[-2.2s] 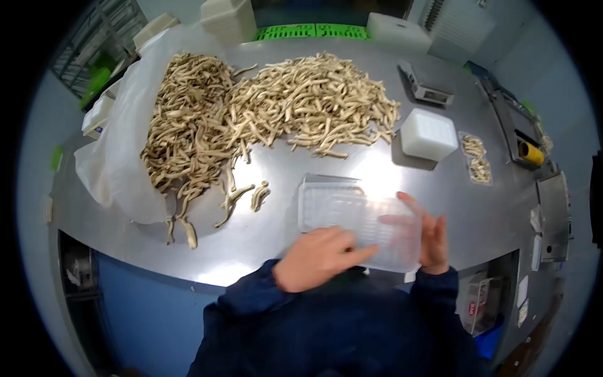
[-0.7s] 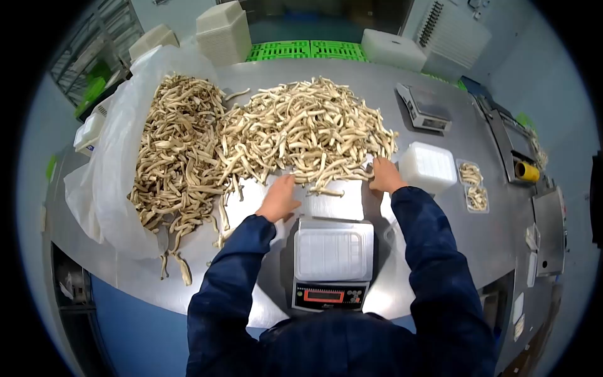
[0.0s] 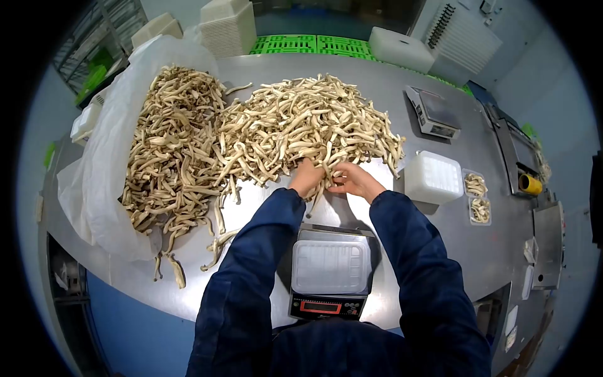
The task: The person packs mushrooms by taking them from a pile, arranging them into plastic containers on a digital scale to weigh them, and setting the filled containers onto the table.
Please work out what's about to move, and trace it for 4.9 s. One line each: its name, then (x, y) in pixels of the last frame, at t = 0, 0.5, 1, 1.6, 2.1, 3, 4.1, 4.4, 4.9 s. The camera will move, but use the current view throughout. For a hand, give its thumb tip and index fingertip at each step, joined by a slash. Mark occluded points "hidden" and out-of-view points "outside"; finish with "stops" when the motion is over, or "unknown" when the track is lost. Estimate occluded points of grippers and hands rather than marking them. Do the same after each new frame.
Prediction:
handful of pale mushrooms: hidden (347, 162) (373, 160) (344, 254) (331, 267) stops
slender pale mushroom: hidden hidden hidden hidden hidden (332, 207) (298, 251) (309, 292) (296, 303)
long pale mushroom: hidden hidden hidden (349, 193) (349, 193) (349, 193) (359, 219) (349, 228) (349, 228)
small-capped pale mushroom: hidden hidden hidden hidden hidden (347, 216) (378, 218) (345, 260) (336, 264)
left hand: (321, 168)/(312, 165) (345, 173)/(343, 157) (319, 177)/(319, 171) (311, 204)/(332, 212) (310, 236)/(329, 235) (314, 217)/(322, 216) (278, 257)/(280, 251) (285, 289)/(289, 284) (273, 302)/(275, 297)
right hand: (334, 165)/(332, 163) (340, 145)/(337, 148) (367, 145)/(366, 145) (344, 275)/(328, 258) (354, 250)/(346, 238) (360, 212)/(359, 210) (381, 231)/(382, 230) (355, 268)/(353, 260) (343, 267)/(335, 257)

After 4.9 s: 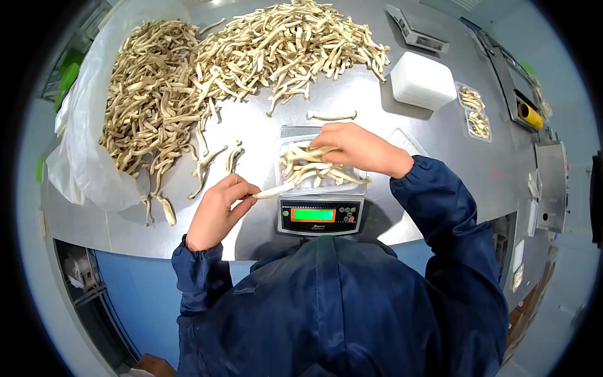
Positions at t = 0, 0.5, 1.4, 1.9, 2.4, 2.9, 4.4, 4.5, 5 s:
slender pale mushroom: (273, 191) (251, 181) (288, 124) stops
left hand: (251, 201)/(253, 194) (239, 195)/(239, 190) (306, 174)/(303, 124) (300, 173)/(302, 141) (305, 190)/(294, 140) (309, 194)/(299, 142) (298, 198)/(277, 145) (305, 199)/(283, 145) (308, 199)/(288, 139)
right hand: (326, 153)/(317, 144) (390, 148)/(388, 140) (357, 182)/(360, 177) (343, 181)/(345, 177) (338, 178)/(335, 170) (358, 143)/(358, 135) (340, 169)/(344, 160) (335, 173)/(340, 166) (356, 137)/(361, 133)

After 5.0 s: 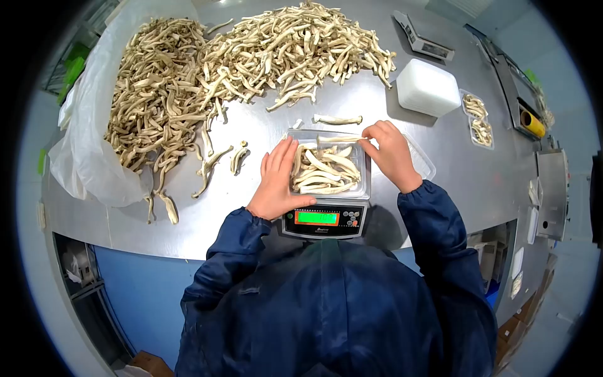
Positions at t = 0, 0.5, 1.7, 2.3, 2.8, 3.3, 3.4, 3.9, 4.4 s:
clear plastic tray: (327, 170) (327, 170) (327, 170) (329, 173) (415, 146) (497, 145) (496, 140) (483, 107) (478, 104)
handful of pale mushrooms: (326, 170) (326, 170) (326, 170) (326, 173) (409, 146) (496, 144) (494, 139) (483, 106) (478, 104)
left hand: (313, 202)/(295, 142) (317, 198)/(299, 142) (309, 196)/(291, 138) (262, 186)/(258, 167) (252, 164)/(250, 149) (239, 161)/(235, 147) (234, 164)/(229, 151) (224, 172)/(220, 161) (239, 165)/(239, 157)
right hand: (362, 142)/(368, 139) (341, 161)/(342, 137) (339, 154)/(336, 125) (353, 150)/(347, 145) (436, 162)/(434, 161) (491, 163)/(491, 164) (489, 154)/(489, 154) (478, 113)/(478, 114) (462, 129)/(460, 128)

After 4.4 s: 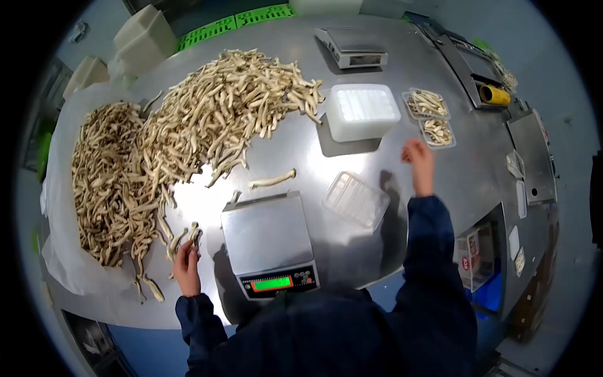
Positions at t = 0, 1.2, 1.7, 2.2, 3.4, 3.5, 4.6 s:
clear plastic tray: (356, 200) (252, 254) (260, 214) stops
digital scale with red-framed display: (270, 247) (270, 247) (270, 247) (270, 247) (266, 232) stops
slender pale mushroom: (235, 198) (235, 198) (234, 198) (177, 242) (230, 262) (220, 259) hidden
long pale mushroom: (272, 179) (272, 179) (279, 175) (344, 160) (318, 241) (323, 217) hidden
left hand: (192, 252)/(190, 242) (188, 261)/(186, 253) (226, 210)/(225, 205) (180, 257)/(179, 253) (239, 267)/(234, 255) (228, 261)/(222, 250) (203, 143)/(208, 143)
right hand: (408, 145)/(406, 143) (275, 233)/(275, 219) (290, 177)/(295, 175) (337, 178)/(337, 175) (305, 259)/(309, 243) (314, 232)/(315, 222) (239, 122)/(241, 123)

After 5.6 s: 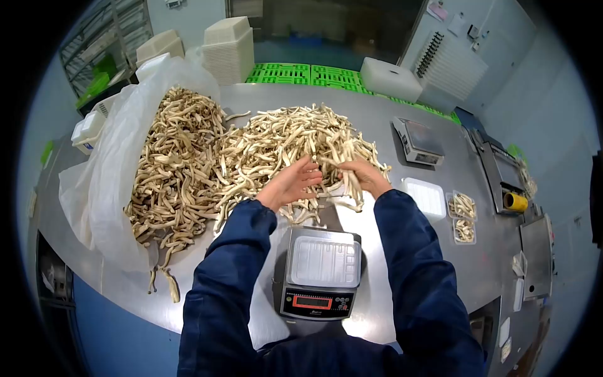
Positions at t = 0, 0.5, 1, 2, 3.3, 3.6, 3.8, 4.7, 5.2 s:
handful of pale mushrooms: (349, 174) (340, 163) (317, 183) (333, 265) (326, 264) stops
few thin mushrooms: hidden hidden hidden (231, 246) (219, 243) (224, 234) (231, 225) (334, 232) (320, 245)
left hand: (308, 154)/(317, 167) (323, 169)/(332, 166) (296, 157)/(306, 158) (343, 260)/(353, 248) (213, 248)/(212, 240) (225, 236)/(218, 235) (232, 233)/(223, 226) (332, 248)/(334, 234) (300, 245)/(301, 228)
right hand: (339, 166)/(336, 159) (340, 178)/(331, 166) (332, 209)/(321, 190) (374, 241)/(369, 234) (403, 258)/(402, 251) (413, 266)/(410, 261) (416, 270)/(413, 265) (410, 277)/(407, 270) (403, 275)/(401, 269)

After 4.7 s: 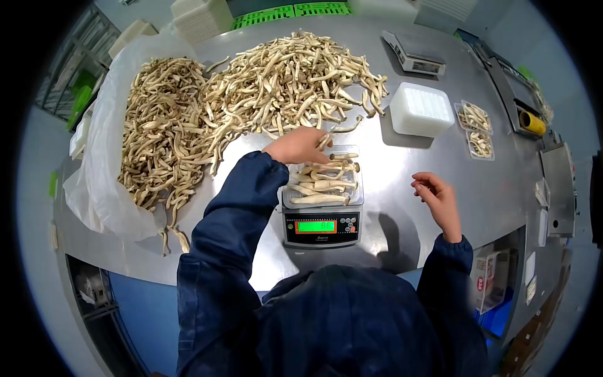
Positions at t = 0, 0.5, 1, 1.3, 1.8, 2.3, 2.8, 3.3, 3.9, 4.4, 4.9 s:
few thin mushrooms: (323, 143) (311, 160) hidden hidden hidden hidden hidden hidden hidden hidden hidden
thin dark-capped mushrooms: (165, 242) (165, 242) (165, 242) (165, 242) (165, 242) (180, 227) (199, 208) (222, 187) (234, 200) stops
thick-stemmed mushroom: (183, 241) (183, 241) (183, 241) (183, 241) (183, 241) (183, 241) (189, 247) (194, 244) (205, 238) stops
left hand: (323, 161)/(324, 146) (288, 164)/(288, 147) (289, 170)/(288, 157) (292, 169)/(294, 162) (214, 207)/(208, 201) (166, 236)/(159, 236) (170, 236)/(164, 233) (220, 193)/(215, 184) (271, 194)/(270, 177) (264, 193)/(262, 177) (234, 210)/(229, 197)
right hand: (418, 186)/(414, 179) (409, 184)/(407, 178) (353, 157)/(349, 144) (330, 169)/(322, 153) (407, 159)/(400, 151) (426, 166)/(419, 160) (420, 173)/(413, 168) (393, 175)/(389, 170) (348, 161)/(348, 155) (347, 160)/(348, 156) (386, 113)/(380, 109)

